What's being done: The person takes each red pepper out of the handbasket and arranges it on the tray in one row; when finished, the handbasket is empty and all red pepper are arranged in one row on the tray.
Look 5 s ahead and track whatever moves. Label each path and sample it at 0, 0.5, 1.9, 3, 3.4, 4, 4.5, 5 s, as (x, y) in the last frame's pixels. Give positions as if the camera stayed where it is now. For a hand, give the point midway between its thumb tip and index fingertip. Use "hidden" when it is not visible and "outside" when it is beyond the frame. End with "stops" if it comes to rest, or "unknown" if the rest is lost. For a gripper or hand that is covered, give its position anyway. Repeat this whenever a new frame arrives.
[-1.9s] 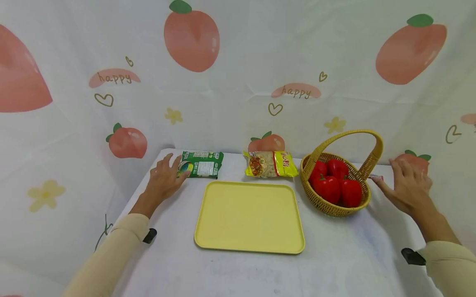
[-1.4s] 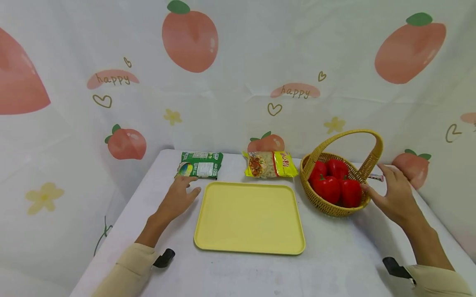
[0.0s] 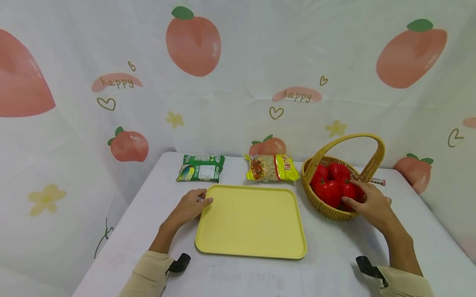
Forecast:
red bell pepper: (351, 196) (352, 196) (349, 180) (289, 189) (268, 191) (239, 194) (223, 196) (217, 195)
right hand: (347, 191) (348, 193) (353, 181) (293, 191) (270, 193) (241, 195) (224, 196) (218, 196)

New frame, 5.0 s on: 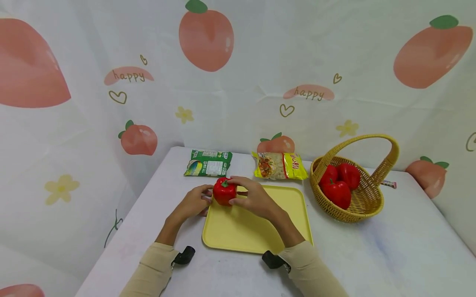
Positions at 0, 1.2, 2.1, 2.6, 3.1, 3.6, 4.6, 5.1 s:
right hand: (226, 193) (224, 192) (241, 190) (276, 187) (308, 183) (329, 179) (347, 182) (349, 185)

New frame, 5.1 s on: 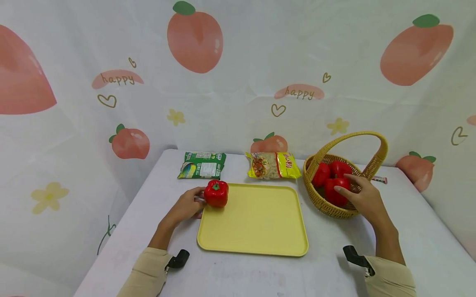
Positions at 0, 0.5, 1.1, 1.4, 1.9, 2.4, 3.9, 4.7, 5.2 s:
red bell pepper: (337, 191) (337, 192) (338, 191) (342, 186) (345, 179) (338, 176) (272, 190) (249, 192) (243, 193)
right hand: (341, 182) (339, 183) (340, 182) (345, 179) (351, 172) (343, 170) (273, 187) (250, 190) (244, 190)

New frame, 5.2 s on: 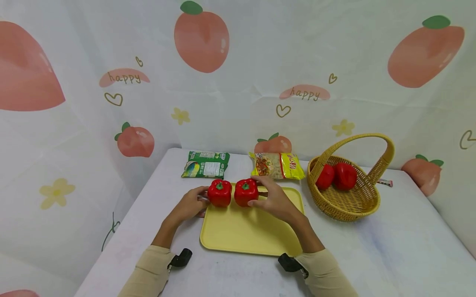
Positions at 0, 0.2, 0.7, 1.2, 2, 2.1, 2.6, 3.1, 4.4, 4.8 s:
right hand: (247, 190) (246, 191) (246, 192) (244, 193) (246, 192) (248, 191) (270, 188) (314, 179) (341, 159) (339, 161)

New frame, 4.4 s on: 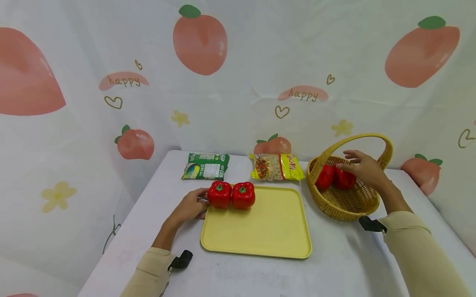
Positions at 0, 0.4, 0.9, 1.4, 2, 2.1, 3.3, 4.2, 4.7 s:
red bell pepper: (344, 177) (344, 177) (344, 177) (344, 178) (345, 179) (345, 179) (349, 178) (309, 186) (289, 186)
right hand: (340, 159) (338, 162) (339, 167) (340, 169) (340, 173) (340, 173) (354, 179) (314, 188) (294, 187)

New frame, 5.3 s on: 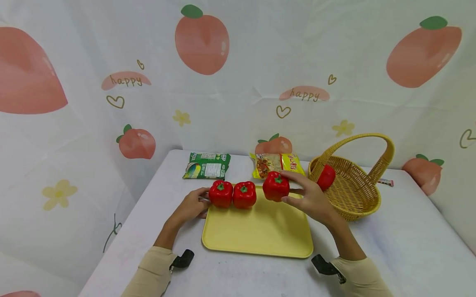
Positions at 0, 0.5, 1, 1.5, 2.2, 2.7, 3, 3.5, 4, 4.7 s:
red bell pepper: (276, 186) (274, 189) (272, 192) (269, 196) stops
right hand: (279, 187) (277, 190) (274, 193) (272, 199) (271, 198) (271, 196) (275, 194) (295, 190) (324, 184) (341, 163)

